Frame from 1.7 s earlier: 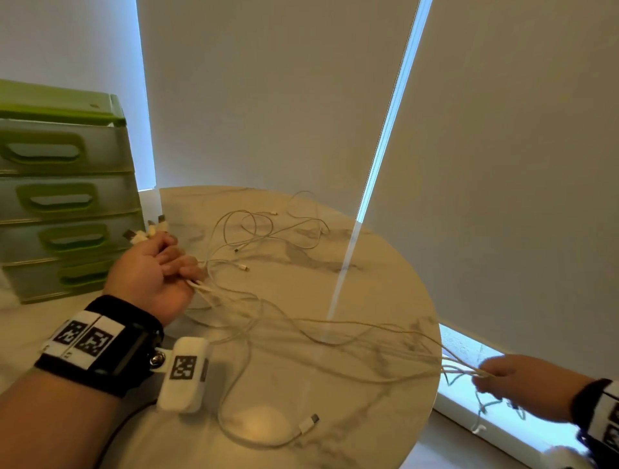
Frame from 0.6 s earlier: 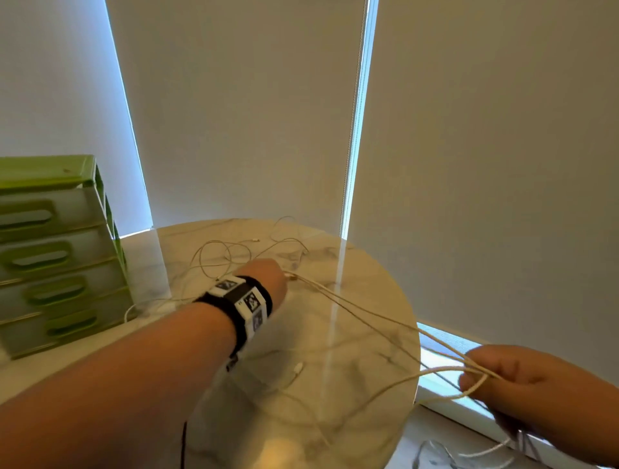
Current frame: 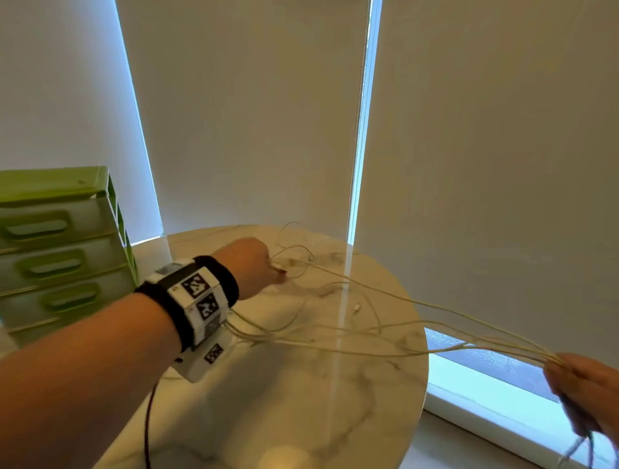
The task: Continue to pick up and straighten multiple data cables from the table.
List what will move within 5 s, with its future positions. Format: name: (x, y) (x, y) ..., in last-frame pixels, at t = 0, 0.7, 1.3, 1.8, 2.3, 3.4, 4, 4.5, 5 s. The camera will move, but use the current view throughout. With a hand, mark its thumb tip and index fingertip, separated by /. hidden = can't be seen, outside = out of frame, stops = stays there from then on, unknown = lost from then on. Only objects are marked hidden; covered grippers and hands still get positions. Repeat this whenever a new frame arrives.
bundle of white data cables: (387, 334) (264, 321) (266, 324) (234, 317) (232, 333) (236, 314) hidden hidden (236, 367)
thin white data cable: hidden (361, 297) (361, 297) (291, 320) (253, 285) (299, 305) (299, 305) (299, 305) (274, 295)
left hand: (292, 275)/(264, 279) (125, 140)/(128, 172) (156, 238)/(159, 257) (158, 249)/(159, 259) (179, 250)/(182, 256) (164, 237)/(172, 254) unknown
right hand: (561, 383)/(572, 412) (458, 390)/(485, 435) (365, 353)/(370, 349) (267, 317)/(286, 337) (236, 275)/(262, 303) (247, 375)/(254, 356) unknown

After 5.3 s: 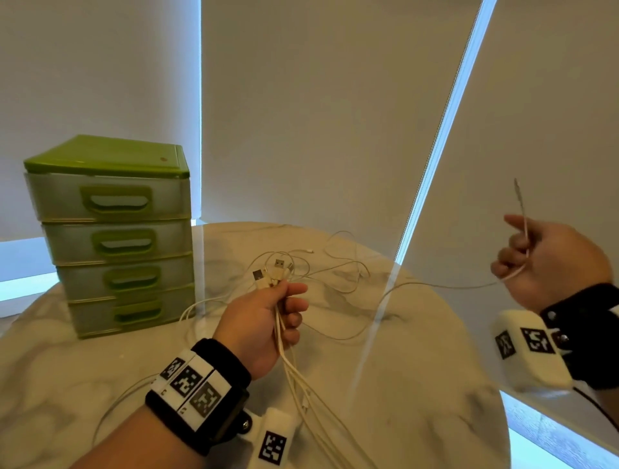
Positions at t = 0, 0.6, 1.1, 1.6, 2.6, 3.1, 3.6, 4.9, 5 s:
bundle of white data cables: (298, 385) (308, 366) (307, 354) (309, 371) (297, 409) (296, 405) hidden hidden hidden
thin white data cable: (406, 283) (306, 316) (402, 350) (399, 364) hidden hidden hidden hidden hidden
left hand: (287, 283)/(305, 292) (303, 282)/(323, 296) (214, 244)/(213, 256) (223, 250)/(221, 267) (287, 289)/(284, 290) (304, 286)/(318, 310) unknown
right hand: (523, 228)/(508, 220) (308, 321)/(311, 327) (443, 373)/(482, 390) (448, 345)/(468, 388) (376, 340)/(376, 354) (358, 315)/(344, 316) unknown

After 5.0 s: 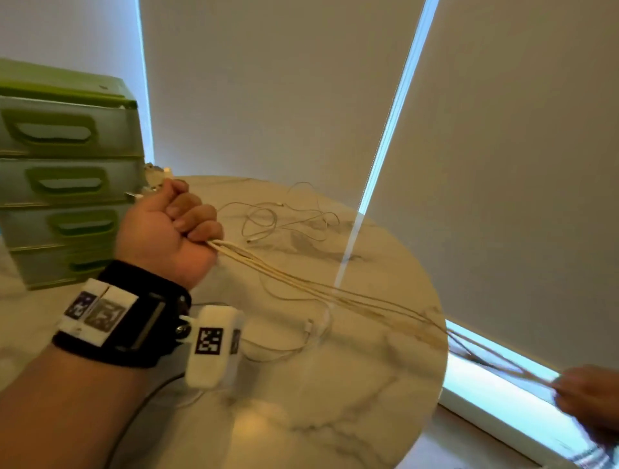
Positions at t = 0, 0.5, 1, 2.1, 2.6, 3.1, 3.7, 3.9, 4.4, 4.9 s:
bundle of white data cables: hidden hidden hidden (266, 374) (253, 369) (249, 319) (243, 308) (246, 305) (237, 290) (224, 302)
white data cable with small plug: (290, 350) (290, 350) (290, 350) (290, 350) (295, 360) (279, 181) (296, 266) (289, 276) (257, 268) hidden

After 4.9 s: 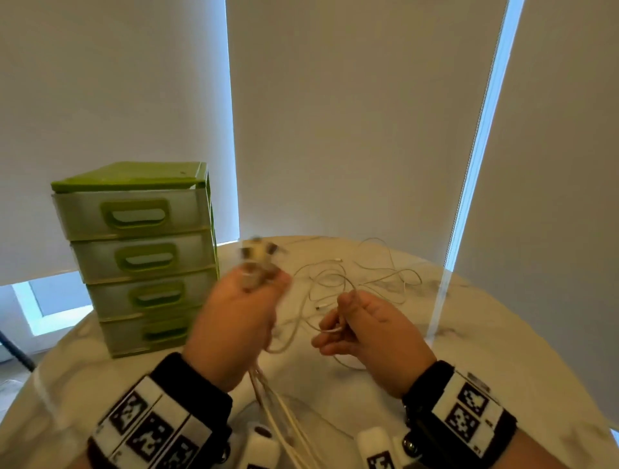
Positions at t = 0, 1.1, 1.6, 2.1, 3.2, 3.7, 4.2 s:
bundle of white data cables: (271, 401) hidden hidden (280, 409) outside (321, 466) (322, 465)
thin looped white cable: (331, 288) hidden hidden (363, 357) (379, 436) (400, 419) (393, 426)

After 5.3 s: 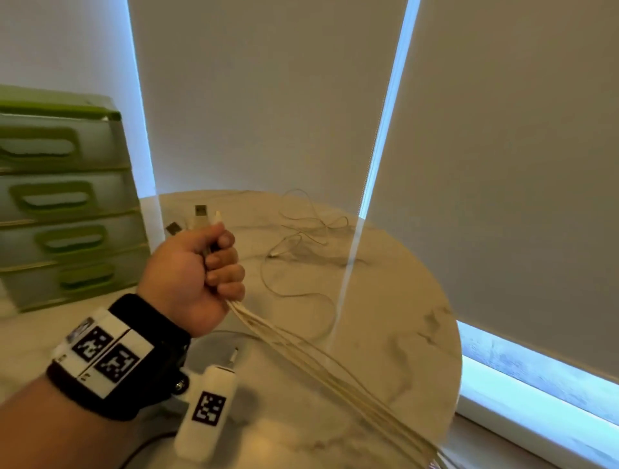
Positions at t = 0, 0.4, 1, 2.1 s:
bundle of white data cables: hidden hidden (217, 318) (214, 281)
thin tangled white cable: (305, 240) (305, 240) (302, 235) (268, 282)

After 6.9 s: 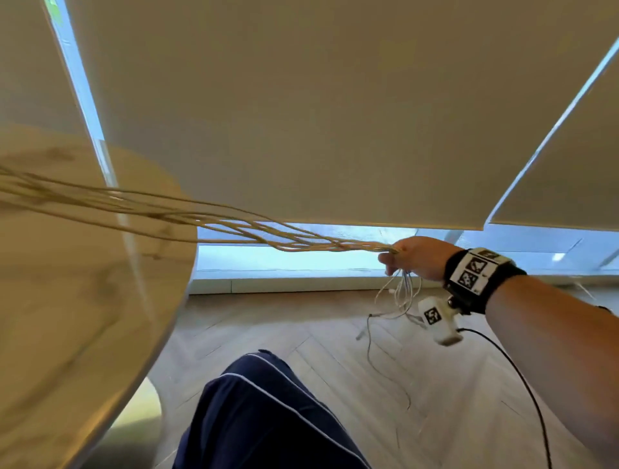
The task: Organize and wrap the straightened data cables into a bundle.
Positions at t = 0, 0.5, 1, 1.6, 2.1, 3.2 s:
bundle of white data cables: (213, 220) (246, 236) (33, 299) outside outside hidden
right hand: (377, 255)/(390, 274) (434, 254)/(450, 272) (334, 253)/(318, 223) outside outside unknown

